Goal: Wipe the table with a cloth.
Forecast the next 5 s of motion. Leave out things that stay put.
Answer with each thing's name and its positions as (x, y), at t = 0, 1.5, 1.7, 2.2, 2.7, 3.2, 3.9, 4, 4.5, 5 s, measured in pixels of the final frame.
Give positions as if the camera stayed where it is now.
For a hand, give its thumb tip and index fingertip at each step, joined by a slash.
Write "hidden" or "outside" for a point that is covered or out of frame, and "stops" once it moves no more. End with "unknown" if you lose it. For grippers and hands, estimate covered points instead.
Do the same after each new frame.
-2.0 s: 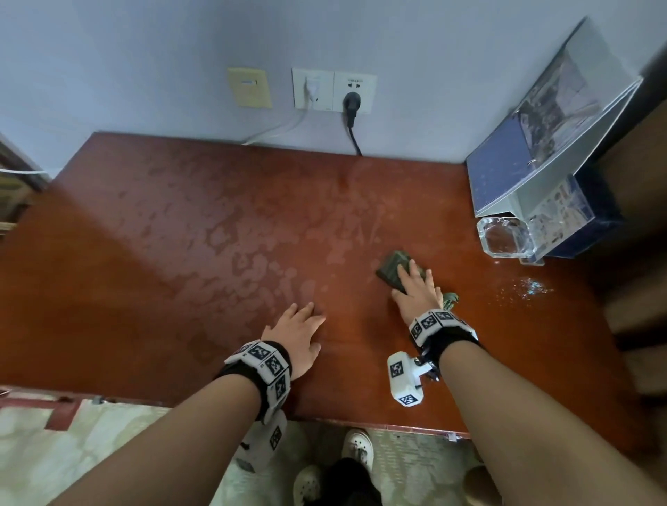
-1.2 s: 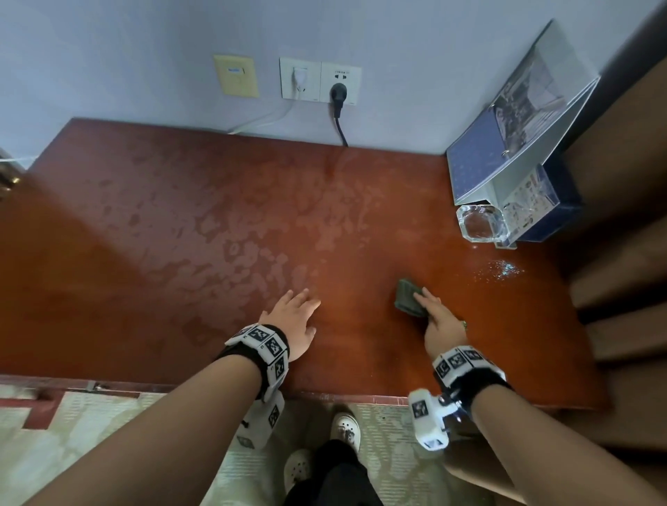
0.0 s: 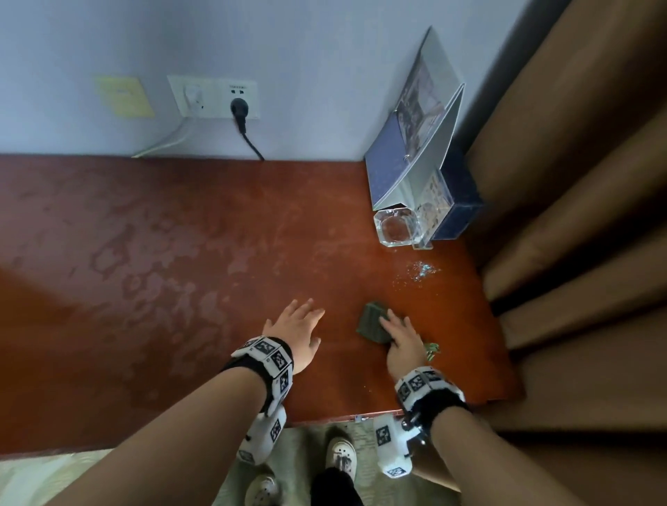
green cloth: (376, 323) (465, 253) (440, 258) (457, 264) (402, 265) (419, 269) (341, 262) (335, 277) (361, 348) (376, 295)
left hand: (317, 335)/(323, 305) (359, 298)/(359, 272) (360, 299)/(360, 273) (346, 291)/(345, 263) (338, 303)/(331, 268) (325, 318)/(313, 269) (324, 320)/(315, 271) (323, 320)/(315, 271) (314, 327)/(327, 287) (319, 345)/(330, 305)
right hand: (398, 341)/(380, 313) (457, 273)/(461, 250) (440, 282)/(438, 253) (470, 285)/(459, 260) (405, 290)/(398, 258) (437, 291)/(421, 266) (362, 281)/(337, 256) (365, 293)/(331, 276) (395, 343)/(361, 339) (394, 328)/(369, 294)

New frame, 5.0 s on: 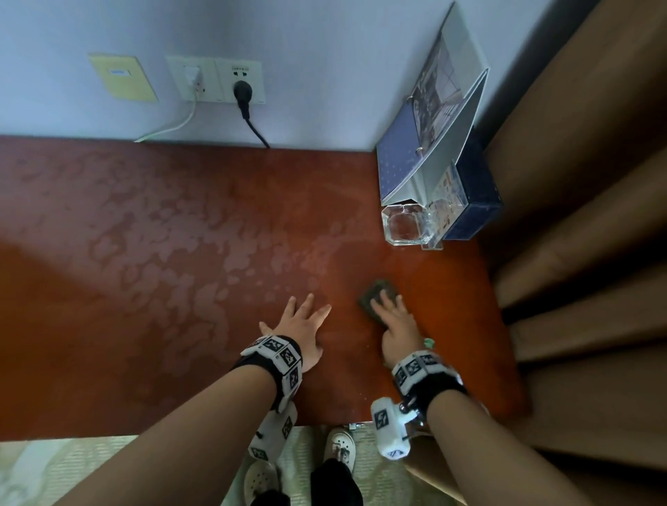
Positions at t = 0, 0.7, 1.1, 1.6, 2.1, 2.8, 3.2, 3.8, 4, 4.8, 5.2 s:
green cloth: (378, 297) (480, 341) (485, 354) (363, 361) (444, 342) (267, 458) (388, 372) (199, 385) (80, 387) outside outside
left hand: (315, 347)/(330, 305) (334, 345)/(360, 302) (326, 352)/(352, 310) (318, 350)/(340, 314) (286, 351)/(306, 312) (248, 349)/(258, 320) (253, 369)/(258, 335) (117, 401)/(128, 364) (39, 409)/(54, 370) outside outside
right hand: (395, 333)/(371, 296) (497, 375)/(482, 335) (481, 396)/(482, 350) (388, 392)/(366, 351) (432, 369)/(447, 336) (318, 431)/(277, 429) (392, 409)/(390, 363) (197, 419)/(223, 366) (100, 425)/(132, 366) outside outside

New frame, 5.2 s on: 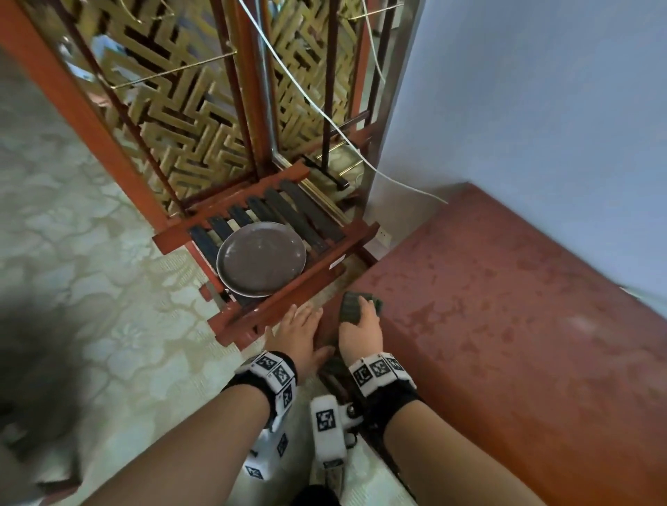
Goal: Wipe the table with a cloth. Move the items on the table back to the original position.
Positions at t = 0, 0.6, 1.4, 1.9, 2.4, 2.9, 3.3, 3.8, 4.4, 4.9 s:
green cloth: (359, 308) (341, 322) (252, 240) (257, 261) (256, 264) (257, 239) (257, 239) hidden hidden hidden
left hand: (331, 343)/(319, 306) (325, 326)/(320, 314) (240, 256)/(232, 246) (242, 275)/(247, 269) (259, 287)/(260, 272) (256, 246)/(270, 223) (376, 232)/(393, 209) (664, 472)/outside outside outside
right hand: (347, 326)/(357, 296) (349, 309)/(349, 288) (279, 244)/(287, 241) (286, 264)/(282, 261) (269, 288)/(271, 271) (287, 239)/(281, 239) (390, 240)/(393, 220) outside outside outside

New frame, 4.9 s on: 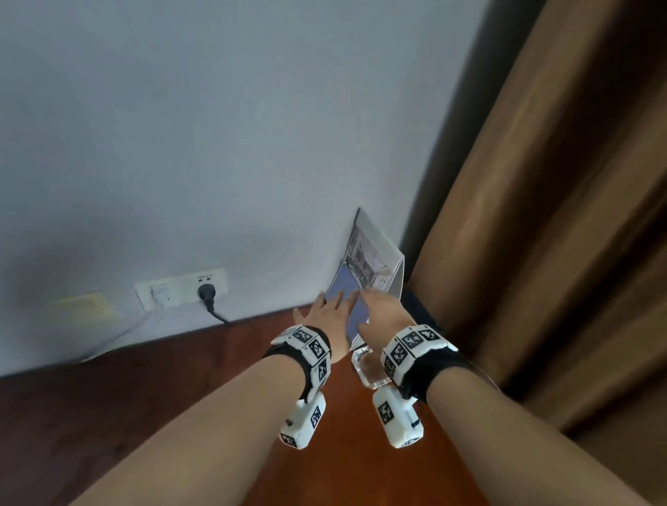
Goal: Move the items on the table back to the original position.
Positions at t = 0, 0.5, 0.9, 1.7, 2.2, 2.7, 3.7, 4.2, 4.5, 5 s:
blue and white standing binder: (365, 267) (367, 295) (363, 302) (313, 298) (294, 304) (291, 305) (289, 300) stops
glass ashtray: (369, 366) (369, 366) (369, 366) (369, 366) (369, 366) (369, 366) (369, 366) (369, 366) (388, 361) (378, 361)
left hand: (340, 340)/(353, 289) (373, 262)/(389, 221) (361, 248)/(387, 226) (311, 246)/(307, 244) (267, 261)/(243, 238) (253, 266)/(239, 258) (352, 338)/(344, 314) (395, 377)/(377, 327) (395, 386)/(377, 335) (387, 385)/(365, 335)
right hand: (360, 319)/(360, 288) (387, 246)/(406, 232) (385, 250)/(393, 242) (334, 244)/(338, 245) (320, 253)/(338, 248) (318, 250)/(324, 257) (385, 319)/(385, 310) (401, 315)/(408, 325) stops

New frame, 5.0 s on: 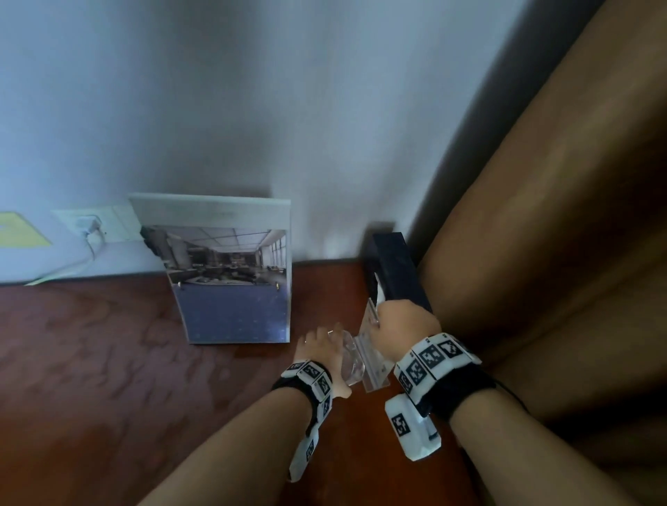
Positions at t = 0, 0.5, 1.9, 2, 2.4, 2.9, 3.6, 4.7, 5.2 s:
glass ashtray: (345, 358) (289, 381) (58, 318) (59, 318) (53, 314) (41, 313) (30, 320) stops
acrylic sign holder with card: (372, 349) (300, 364) (99, 303) (101, 305) (107, 304) (111, 303) (113, 303) (125, 303) (125, 303)
dark blue tissue box: (396, 273) (396, 273) (396, 273) (396, 273) (396, 273) (396, 273) (396, 273) (397, 301) (392, 288)
left hand: (347, 391)/(339, 321) (282, 419)/(272, 336) (68, 335)/(46, 306) (70, 333)/(48, 305) (76, 326)/(43, 304) (68, 323)/(38, 295) (56, 288)/(68, 252) (381, 283)/(419, 254) (386, 284)/(418, 265)
right hand: (380, 318)/(382, 325) (308, 336)/(309, 337) (69, 274)/(77, 279) (72, 276)/(77, 281) (76, 274)/(83, 280) (77, 275)/(82, 275) (100, 286)/(107, 263) (396, 302)/(405, 293) (386, 317)/(426, 281)

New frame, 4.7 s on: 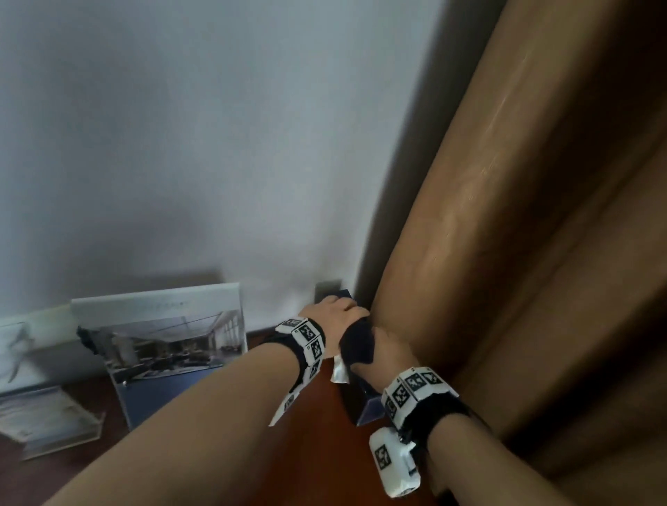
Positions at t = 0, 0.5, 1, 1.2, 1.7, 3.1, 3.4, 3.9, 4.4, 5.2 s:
dark blue tissue box: (356, 355) (352, 341) (367, 366) (366, 390) outside outside outside outside outside outside
left hand: (337, 343)/(367, 310) (343, 341)/(369, 318) (340, 371)/(355, 333) (333, 408)/(345, 357) outside outside outside outside outside outside
right hand: (353, 359)/(360, 349) (347, 374)/(378, 333) (392, 394)/(389, 356) (403, 417)/(388, 376) outside outside outside outside outside outside

